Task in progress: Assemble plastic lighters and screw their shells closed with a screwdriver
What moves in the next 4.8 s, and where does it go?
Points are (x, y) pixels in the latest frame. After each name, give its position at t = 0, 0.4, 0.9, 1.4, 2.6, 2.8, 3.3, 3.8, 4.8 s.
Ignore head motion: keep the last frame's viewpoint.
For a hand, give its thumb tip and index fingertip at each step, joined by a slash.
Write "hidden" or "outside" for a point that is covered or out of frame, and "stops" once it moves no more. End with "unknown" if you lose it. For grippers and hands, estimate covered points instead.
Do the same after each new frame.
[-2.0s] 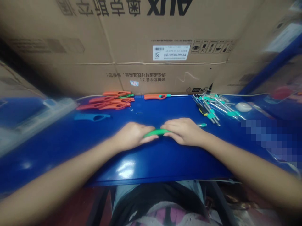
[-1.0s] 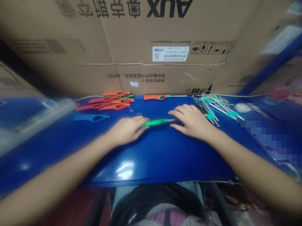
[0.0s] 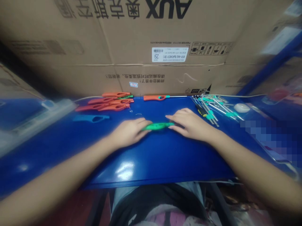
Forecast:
green plastic lighter with metal nozzle: (159, 126) (160, 128) (160, 128) (160, 127) (160, 130) (160, 127) (161, 127) (162, 127) (165, 130)
black and yellow screwdriver: (201, 111) (201, 111) (201, 111) (201, 111) (201, 111) (201, 111) (201, 111) (184, 110) (154, 108)
left hand: (149, 131)/(152, 124) (153, 134)/(156, 129) (153, 134)/(155, 129) (152, 133)/(154, 128) (153, 137)/(155, 133) (152, 133)/(155, 127) (151, 132)/(153, 124) (149, 131)/(152, 125) (153, 137)/(156, 131)
right hand: (170, 127)/(165, 119) (168, 129)/(168, 127) (168, 129)/(168, 127) (167, 129)/(166, 125) (171, 129)/(169, 128) (171, 127)/(168, 124) (173, 128)/(175, 126) (187, 108)/(193, 106) (157, 109)/(155, 106)

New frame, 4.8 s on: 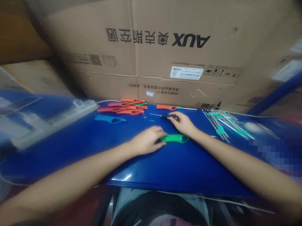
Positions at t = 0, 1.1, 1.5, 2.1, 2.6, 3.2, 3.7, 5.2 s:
black and yellow screwdriver: (170, 117) (166, 113) (164, 115) (171, 109) (190, 118) (189, 119) (191, 120) (197, 122)
left hand: (166, 144)/(168, 138) (155, 126)/(154, 125) (135, 117)/(138, 115) (145, 114)/(149, 112) (161, 122)/(167, 131) (165, 127)/(167, 133) (170, 139)/(168, 135) (167, 140)/(167, 140)
right hand: (170, 118)/(168, 115) (162, 113)/(162, 111) (161, 115)/(162, 113) (176, 106)/(176, 106) (195, 109)/(194, 116) (194, 110)/(192, 117) (195, 110)/(194, 117) (193, 121)/(192, 111)

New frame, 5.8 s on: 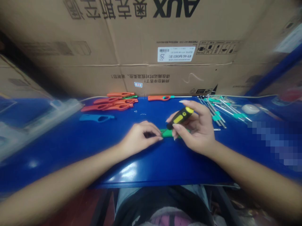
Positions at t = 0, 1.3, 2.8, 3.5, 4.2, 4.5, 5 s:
green plastic lighter with metal nozzle: (171, 133) (171, 138) (172, 139) (176, 141) stops
black and yellow screwdriver: (179, 118) (176, 120) (176, 124) (179, 123) (181, 125) (178, 124) (176, 124)
left hand: (163, 138)/(162, 138) (163, 148)/(168, 137) (165, 147)/(169, 138) (168, 150)/(171, 140) stops
right hand: (174, 128)/(181, 104) (172, 129)/(175, 106) (174, 131)/(168, 114) (176, 126)/(169, 113) (178, 123)/(173, 116) (174, 127)/(169, 117) (179, 124)/(167, 113)

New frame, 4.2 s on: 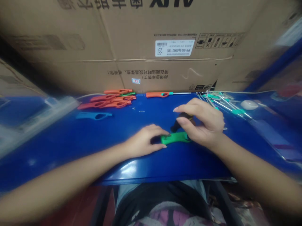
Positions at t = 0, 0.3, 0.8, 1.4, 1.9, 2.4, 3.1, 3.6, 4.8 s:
black and yellow screwdriver: (179, 122) (176, 120) (174, 121) (175, 120) (178, 121) (169, 117) (174, 118) (173, 120) (172, 120)
right hand: (177, 119)/(171, 112) (172, 124)/(168, 114) (177, 120)/(165, 110) (172, 124)/(167, 112) (174, 123)/(167, 110) (172, 124)/(161, 103) (177, 120)/(167, 105) (178, 120)/(164, 109) (173, 124)/(162, 107)

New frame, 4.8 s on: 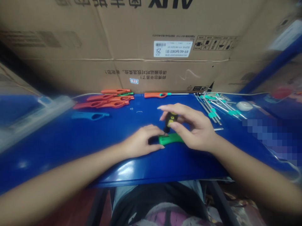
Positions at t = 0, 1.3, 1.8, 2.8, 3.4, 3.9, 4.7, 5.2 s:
black and yellow screwdriver: (170, 121) (173, 119) (171, 125) (168, 121) (172, 122) (172, 125) (169, 123) (180, 110)
left hand: (165, 148)/(168, 138) (164, 148)/(167, 137) (164, 148)/(167, 138) (164, 147)/(166, 138) (164, 147)/(166, 138) (164, 147)/(166, 138) (165, 148)/(166, 138) (158, 143)/(166, 132)
right hand: (171, 124)/(160, 108) (169, 123)/(162, 112) (170, 126)/(161, 117) (171, 123)/(159, 108) (167, 128)/(160, 117) (165, 131)/(159, 120) (169, 125)/(158, 117) (180, 109)/(175, 97)

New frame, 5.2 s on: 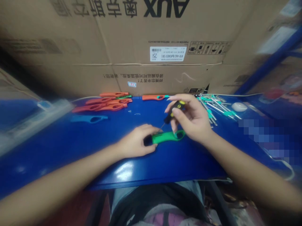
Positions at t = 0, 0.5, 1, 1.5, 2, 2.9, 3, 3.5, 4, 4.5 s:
green plastic lighter with metal nozzle: (169, 136) (164, 131) (159, 112) (155, 103) (155, 100) stops
black and yellow screwdriver: (174, 112) (190, 108) (196, 111) hidden hidden hidden hidden hidden (198, 109) (198, 109)
left hand: (156, 145)/(163, 133) (152, 136)/(157, 130) (150, 114)/(150, 110) (147, 106)/(147, 102) (148, 103)/(146, 100) (144, 105)/(147, 103) (141, 108)/(145, 103) (123, 107)/(119, 106) (110, 107)/(106, 104) (99, 109)/(98, 105)
right hand: (174, 111)/(169, 100) (186, 108)/(180, 106) (199, 116)/(192, 115) (191, 117)/(190, 120) (192, 115)/(189, 117) (197, 115)/(190, 114) (196, 114)/(190, 112) (183, 110)/(182, 111) (175, 118)/(179, 122) (174, 118)/(178, 122)

